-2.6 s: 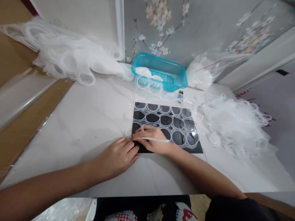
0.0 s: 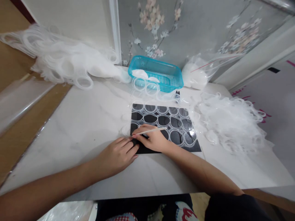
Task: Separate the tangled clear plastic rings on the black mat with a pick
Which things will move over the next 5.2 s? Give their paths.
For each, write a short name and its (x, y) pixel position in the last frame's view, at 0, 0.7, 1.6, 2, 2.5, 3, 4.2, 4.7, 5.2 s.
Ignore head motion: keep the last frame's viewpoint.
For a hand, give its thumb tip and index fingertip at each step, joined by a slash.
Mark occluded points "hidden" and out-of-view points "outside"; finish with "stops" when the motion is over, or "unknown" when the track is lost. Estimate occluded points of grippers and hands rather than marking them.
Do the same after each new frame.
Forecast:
white pick tool: (149, 131) (150, 131) (162, 131) (166, 131) stops
bunch of thin clear plastic rings: (140, 128) (140, 128) (148, 129) (151, 129) (155, 132) (158, 131) stops
left hand: (137, 154)/(137, 147) (137, 153)/(138, 148) (135, 154)/(136, 148) (146, 159)/(147, 150) (148, 159)/(148, 151) (148, 158)/(147, 149) stops

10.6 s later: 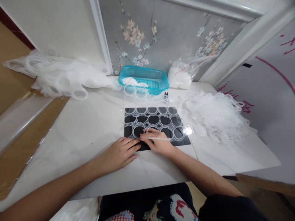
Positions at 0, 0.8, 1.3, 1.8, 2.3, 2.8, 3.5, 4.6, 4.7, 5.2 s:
white pick tool: (156, 138) (174, 117) (171, 132) (171, 132) (171, 135) (170, 134) stops
bunch of thin clear plastic rings: (147, 130) (166, 116) (154, 132) (155, 132) (155, 132) (154, 132) stops
left hand: (139, 156)/(141, 147) (138, 151)/(139, 146) (152, 155)/(152, 151) (153, 154)/(152, 148) (153, 154)/(153, 148) stops
right hand: (143, 139)/(139, 140) (166, 111)/(161, 112) (156, 136)/(154, 137) (156, 137)/(154, 139) stops

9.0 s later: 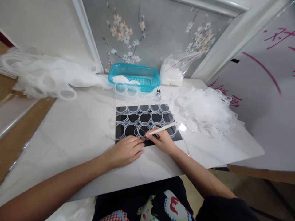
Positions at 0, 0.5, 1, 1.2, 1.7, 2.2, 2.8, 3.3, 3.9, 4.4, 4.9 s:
white pick tool: (161, 129) (162, 130) (160, 139) (157, 150) (180, 127) (164, 125) (163, 129) (163, 129) (205, 99) (195, 128) (182, 131)
bunch of thin clear plastic rings: (144, 131) (146, 130) (146, 130) (144, 131) (161, 131) (148, 129) (148, 131) (148, 132) (185, 100) (168, 127) (163, 130)
left hand: (144, 152)/(145, 146) (143, 151)/(145, 146) (143, 152)/(145, 147) (142, 154)/(144, 147) (144, 152)/(143, 148) (147, 152)/(146, 147) (148, 151)/(145, 148) (148, 151)/(146, 148) (146, 151)/(144, 148) (158, 156)/(158, 146) (160, 154)/(158, 146)
right hand: (147, 135)/(145, 137) (148, 135)/(145, 136) (148, 137)/(143, 137) (150, 136)/(145, 135) (162, 129)/(159, 130) (149, 130)/(146, 132) (147, 136)/(145, 137) (148, 136)/(146, 137) (174, 105)/(167, 105) (171, 126)/(168, 126) (164, 133)/(161, 133)

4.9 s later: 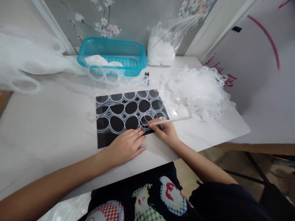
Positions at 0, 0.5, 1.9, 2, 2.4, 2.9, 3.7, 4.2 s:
white pick tool: (169, 121) (200, 128) (176, 121) (174, 120) (178, 118) (160, 118) (163, 140) (170, 121)
bunch of thin clear plastic rings: (149, 122) (188, 131) (164, 125) (161, 124) (163, 120) (157, 121) (151, 123) (163, 122)
left hand: (146, 147)/(145, 138) (146, 142)/(147, 134) (153, 133)/(160, 127) (152, 134)/(157, 128) (149, 137)/(149, 133) (147, 144)/(147, 136) (149, 142)/(146, 139) (149, 144)/(147, 139)
right hand: (151, 125)/(147, 125) (199, 117)/(194, 116) (177, 118)/(176, 119) (173, 117)/(171, 118) (171, 118)/(169, 118) (147, 125)/(146, 124) (151, 125)/(146, 125) (154, 127)/(151, 127)

